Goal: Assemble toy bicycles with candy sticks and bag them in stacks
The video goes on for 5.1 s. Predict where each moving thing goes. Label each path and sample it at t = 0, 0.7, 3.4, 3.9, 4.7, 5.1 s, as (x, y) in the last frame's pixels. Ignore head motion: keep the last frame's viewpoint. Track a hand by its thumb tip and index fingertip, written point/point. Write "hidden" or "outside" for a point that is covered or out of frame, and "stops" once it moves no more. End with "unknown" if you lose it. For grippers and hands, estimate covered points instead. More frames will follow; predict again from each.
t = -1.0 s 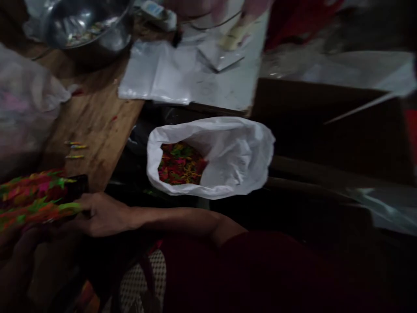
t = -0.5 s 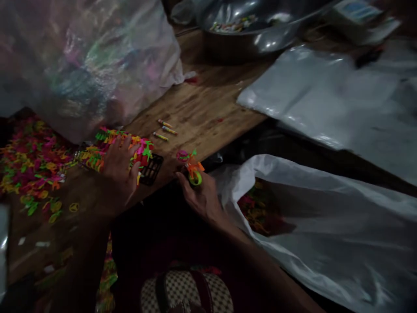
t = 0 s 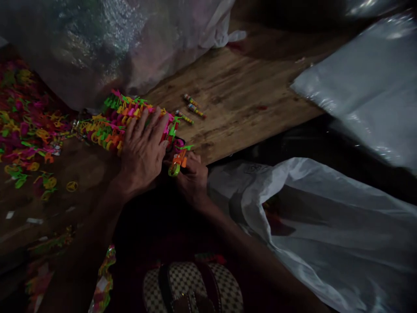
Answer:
striped candy stick: (192, 101) (192, 101) hidden (191, 72) (107, 186) (112, 186)
left hand: (163, 143)/(168, 114) (182, 155)/(178, 122) unknown
right hand: (171, 162)/(170, 171) (170, 165)/(163, 168) (179, 92)/(179, 88) (191, 84)/(189, 82) (102, 194)/(97, 192) (110, 190)/(101, 188)

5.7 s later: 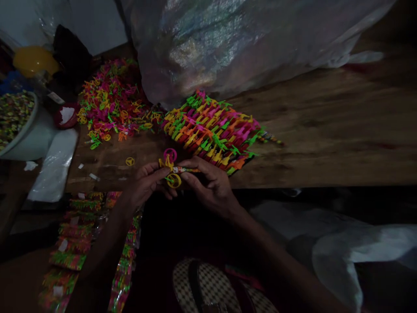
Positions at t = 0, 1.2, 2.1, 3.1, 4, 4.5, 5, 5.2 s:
yellow toy bicycle with pink and yellow wheels: (171, 169) (186, 180) (212, 177) (288, 152) hidden hidden hidden hidden
striped candy stick: (185, 170) (195, 183) (223, 183) hidden hidden hidden hidden hidden
left hand: (174, 171)/(174, 173) (191, 183)/(191, 185) (219, 179)/(208, 182) (249, 141)/(273, 115) (273, 144)/(300, 122) (244, 142)/(252, 117) unknown
right hand: (181, 174)/(176, 170) (197, 190)/(193, 194) (222, 191)/(207, 181) (269, 154)/(263, 164) (252, 148)/(243, 143) unknown

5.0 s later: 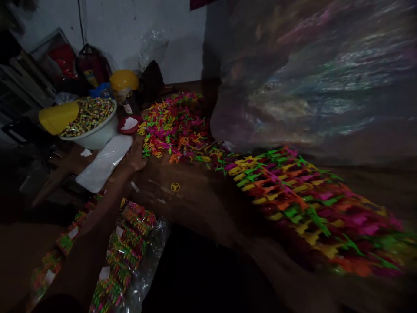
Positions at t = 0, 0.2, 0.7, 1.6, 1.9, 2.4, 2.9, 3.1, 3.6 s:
orange toy bicycle with red wheels: hidden hidden hidden hidden (194, 172) (240, 198) outside outside outside
green toy bicycle with yellow and green wheels: hidden hidden hidden (159, 159) (180, 178) (204, 197) (354, 257) (331, 238) (339, 237)

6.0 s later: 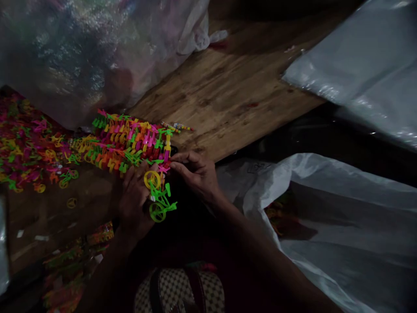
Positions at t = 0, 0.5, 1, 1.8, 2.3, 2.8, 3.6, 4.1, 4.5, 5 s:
green toy bicycle with yellow and green wheels: (158, 197) (156, 193) (160, 180) (170, 150) (193, 141) (186, 141) (171, 136) (173, 143) stops
right hand: (168, 164)/(169, 164) (166, 164)/(169, 163) (184, 188)/(172, 185) (178, 173)/(177, 171) (192, 154)/(195, 153) (179, 149)/(175, 149) (173, 148)/(168, 147) (172, 169)/(169, 168) (167, 171)/(165, 167) (169, 164)/(168, 173)

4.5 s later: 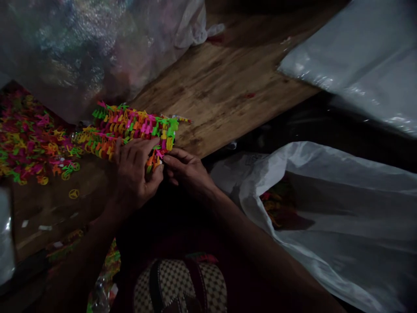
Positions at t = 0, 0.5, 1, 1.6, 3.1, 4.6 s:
left hand: (158, 165)/(159, 143) (159, 168)/(158, 143) (158, 168)/(161, 154) (160, 171)/(160, 155) (157, 175)/(158, 157) (171, 178)/(159, 144)
right hand: (163, 157)/(163, 156) (166, 150)/(166, 162) (166, 149)/(164, 164) (164, 153)/(165, 168) (166, 154)/(157, 162) (165, 170)/(157, 167)

